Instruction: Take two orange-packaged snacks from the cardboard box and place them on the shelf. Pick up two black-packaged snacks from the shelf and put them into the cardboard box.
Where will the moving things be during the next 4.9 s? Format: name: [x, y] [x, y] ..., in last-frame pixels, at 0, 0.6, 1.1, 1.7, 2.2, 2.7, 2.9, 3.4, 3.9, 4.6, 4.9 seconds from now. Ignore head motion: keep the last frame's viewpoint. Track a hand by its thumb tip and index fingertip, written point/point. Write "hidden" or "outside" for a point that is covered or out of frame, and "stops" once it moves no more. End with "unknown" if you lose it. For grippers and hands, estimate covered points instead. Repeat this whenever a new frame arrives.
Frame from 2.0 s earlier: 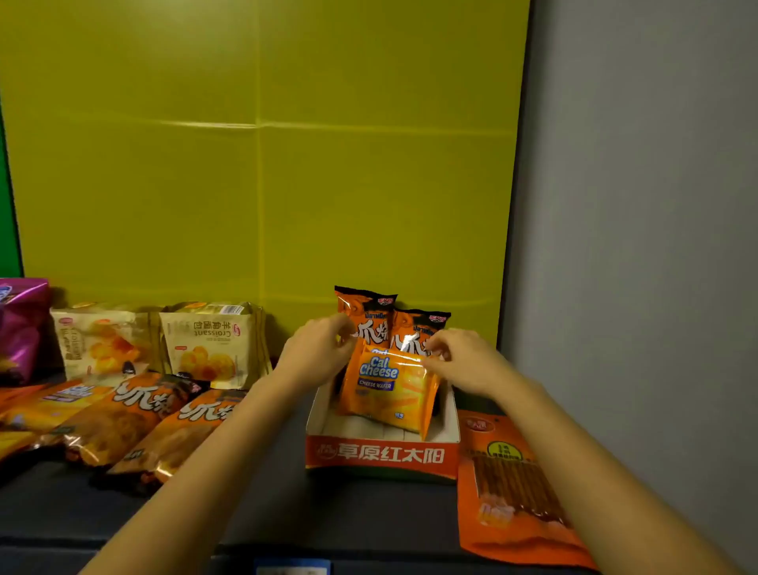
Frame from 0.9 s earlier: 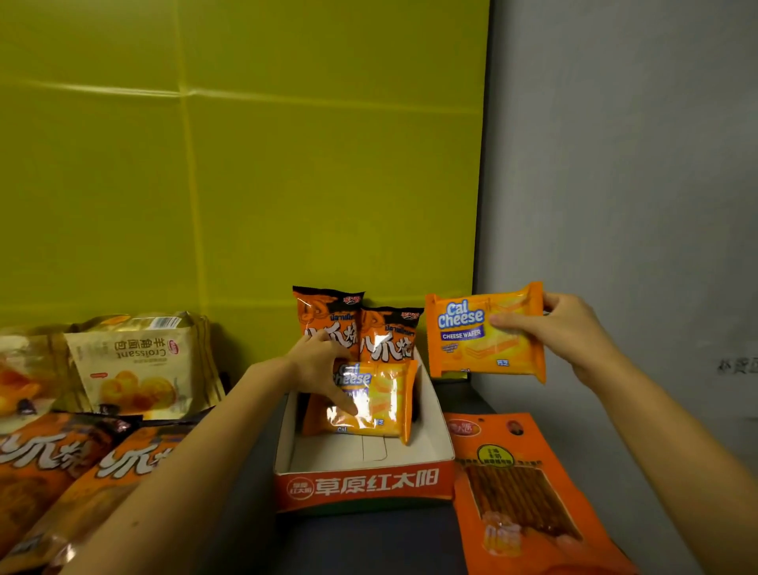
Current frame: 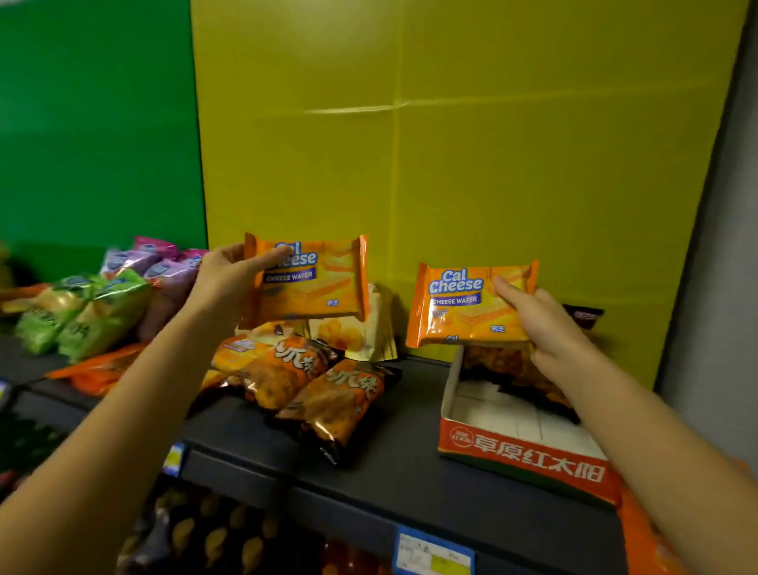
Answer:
orange Cal Cheese wafer pack: [471, 305] [147, 314] [1, 287] [20, 240] [50, 233] [53, 255] [58, 262] [61, 280] [56, 284] stops
orange Cal Cheese wafer pack: [306, 280] outside outside outside outside outside [9, 287] stops
left hand: [288, 247]/[281, 250] outside outside outside outside [26, 272]/[13, 271] [32, 282]/[23, 287] [31, 277]/[30, 283] outside outside outside
right hand: [491, 278]/[486, 287] [154, 282]/[176, 293] outside/[40, 271] [28, 227]/[40, 234] [64, 226]/[69, 225] [80, 251]/[68, 251] [85, 257]/[73, 259] [83, 276]/[77, 278] [33, 254]/[50, 255] outside outside

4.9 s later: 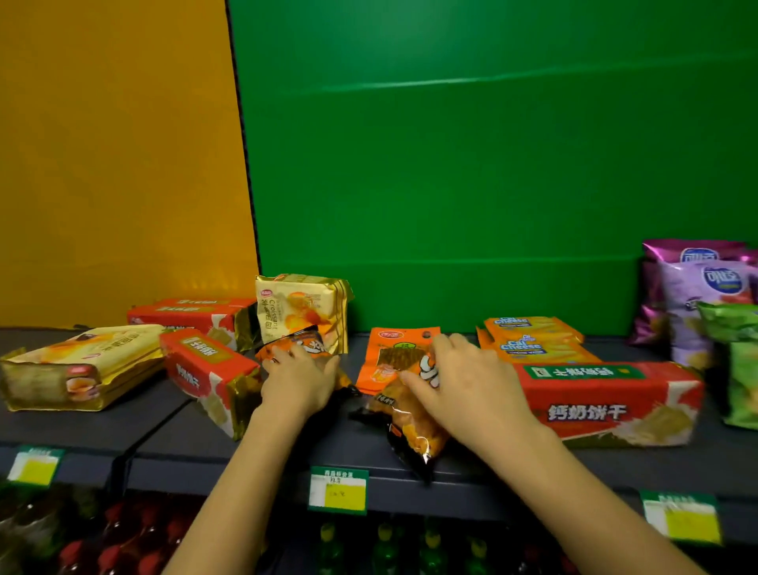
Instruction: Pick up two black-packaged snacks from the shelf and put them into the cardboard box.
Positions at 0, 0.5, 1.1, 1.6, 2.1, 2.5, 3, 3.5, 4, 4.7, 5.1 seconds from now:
orange and black snack bag: [303, 359] [315, 368] [309, 376] [344, 317] outside outside outside outside outside outside outside
orange and black snack bag: [412, 413] [419, 399] [402, 400] [494, 347] outside outside hidden outside outside outside outside
left hand: [333, 352]/[288, 344] [344, 372]/[273, 341] [345, 389]/[280, 344] [388, 345]/[319, 290] outside/[714, 287] outside outside outside outside outside outside
right hand: [398, 361]/[428, 340] [392, 391]/[428, 371] [378, 420]/[440, 372] [459, 389]/[524, 325] outside unknown

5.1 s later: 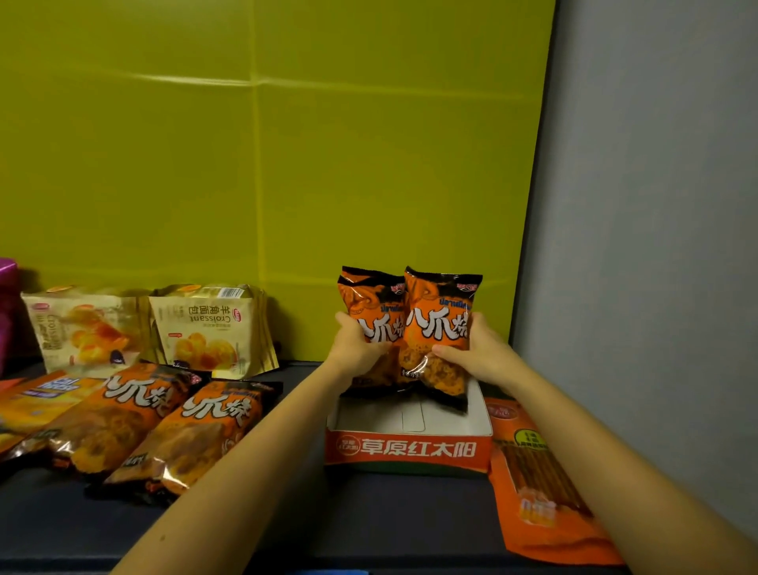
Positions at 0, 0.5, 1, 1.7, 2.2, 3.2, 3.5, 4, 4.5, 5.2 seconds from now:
orange and black snack bag: [373, 334] [367, 338] [366, 340] [375, 289] stops
orange and black snack bag: [438, 332] [431, 347] [430, 350] [445, 304] stops
orange and black snack bag: [116, 415] [116, 415] [116, 415] [116, 415] [127, 415] [331, 316] [376, 348] [370, 350] [368, 353] [359, 350]
orange and black snack bag: [193, 436] [193, 436] [193, 436] [193, 436] [189, 444] [503, 293] [516, 314] [449, 361] [439, 368] [446, 370]
left hand: [388, 343]/[362, 319] [385, 346]/[326, 286] [362, 326]/[330, 305] [120, 391]/[81, 399] [145, 433]/[143, 415] [336, 311]/[310, 301] [392, 361]/[352, 334] [394, 376]/[355, 334] [387, 377]/[356, 339] [484, 483]/[479, 477]
right hand: [431, 348]/[456, 318] [424, 357]/[460, 305] [432, 345]/[470, 302] [193, 394]/[238, 416] [141, 437]/[233, 410] [474, 292]/[515, 292] [497, 306]/[515, 306] [435, 372]/[474, 339] [423, 382]/[467, 327] [579, 473]/[621, 502]

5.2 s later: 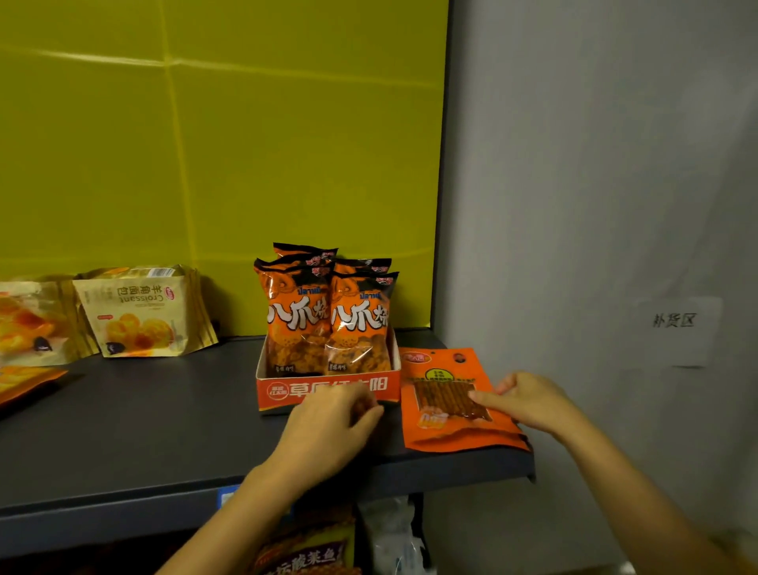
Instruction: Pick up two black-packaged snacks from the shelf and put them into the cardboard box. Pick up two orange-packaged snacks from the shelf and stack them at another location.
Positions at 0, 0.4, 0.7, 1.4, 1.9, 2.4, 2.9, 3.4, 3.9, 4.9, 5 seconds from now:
orange spicy stick packet: [452, 398] [465, 395] [498, 392] [364, 332] outside outside outside outside outside outside outside
orange spicy stick packet: hidden [462, 437] [454, 410] [137, 368] hidden hidden hidden hidden outside outside outside
left hand: [386, 401]/[384, 399] [424, 402]/[410, 396] [451, 396]/[444, 395] [92, 397]/[84, 385] unknown
right hand: [467, 391]/[497, 408] [493, 390]/[510, 409] [525, 386]/[532, 394] [387, 302]/[389, 308] outside outside outside outside outside outside outside

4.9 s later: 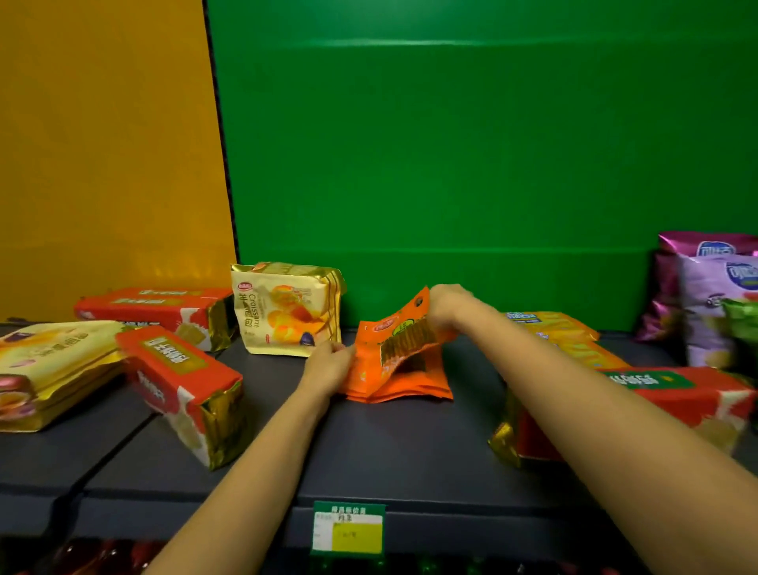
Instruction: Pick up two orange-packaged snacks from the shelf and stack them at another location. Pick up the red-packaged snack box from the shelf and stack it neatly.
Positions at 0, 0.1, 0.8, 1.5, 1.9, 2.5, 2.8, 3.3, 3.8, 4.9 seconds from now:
red biscuit pack: [634, 413] [634, 413] [634, 413] [634, 413] hidden hidden hidden hidden [250, 359] [134, 358]
red biscuit pack: [181, 391] [181, 391] [181, 391] [181, 391] [181, 391] hidden hidden hidden [130, 353] [108, 316]
left hand: [358, 345]/[355, 353] [358, 344]/[360, 354] [369, 364]/[376, 339] [375, 347]/[383, 346] unknown
right hand: [429, 317]/[432, 326] [430, 324]/[432, 318] [428, 360]/[428, 359] [581, 326]/[573, 320] unknown

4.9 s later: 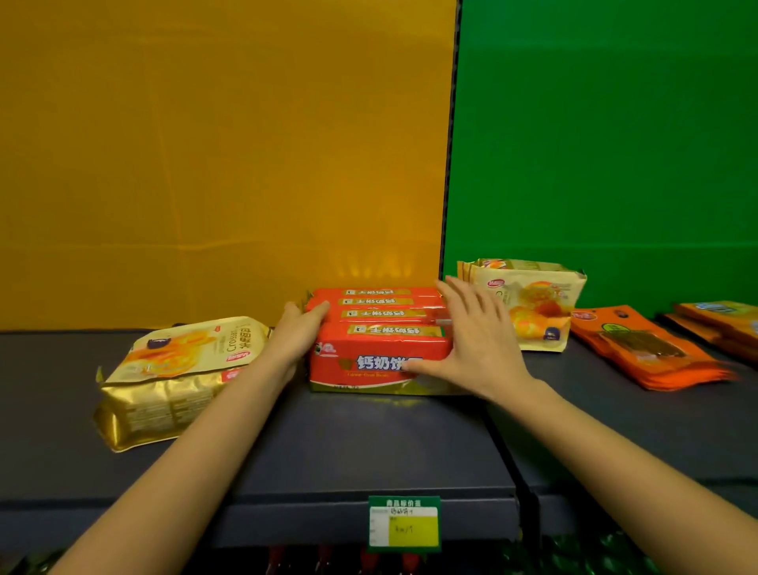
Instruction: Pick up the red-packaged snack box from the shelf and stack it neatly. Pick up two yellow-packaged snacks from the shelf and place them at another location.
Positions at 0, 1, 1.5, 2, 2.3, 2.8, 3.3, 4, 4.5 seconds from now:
yellow croissant bag: [180, 379] [180, 379] [180, 379] [202, 378] [209, 379] [179, 302] [419, 266] outside outside
yellow croissant bag: [523, 303] [523, 303] [523, 303] [513, 308] [534, 308] [572, 308] outside outside outside
left hand: [327, 299]/[307, 302] [324, 302]/[315, 292] [148, 320]/[89, 349] [206, 371]/[194, 388] [178, 372]/[184, 381] [106, 298]/[118, 293] [428, 262]/[435, 258] outside outside
right hand: [397, 362]/[432, 280] [457, 294]/[439, 307] [547, 288]/[609, 261] [520, 309]/[522, 292] unknown

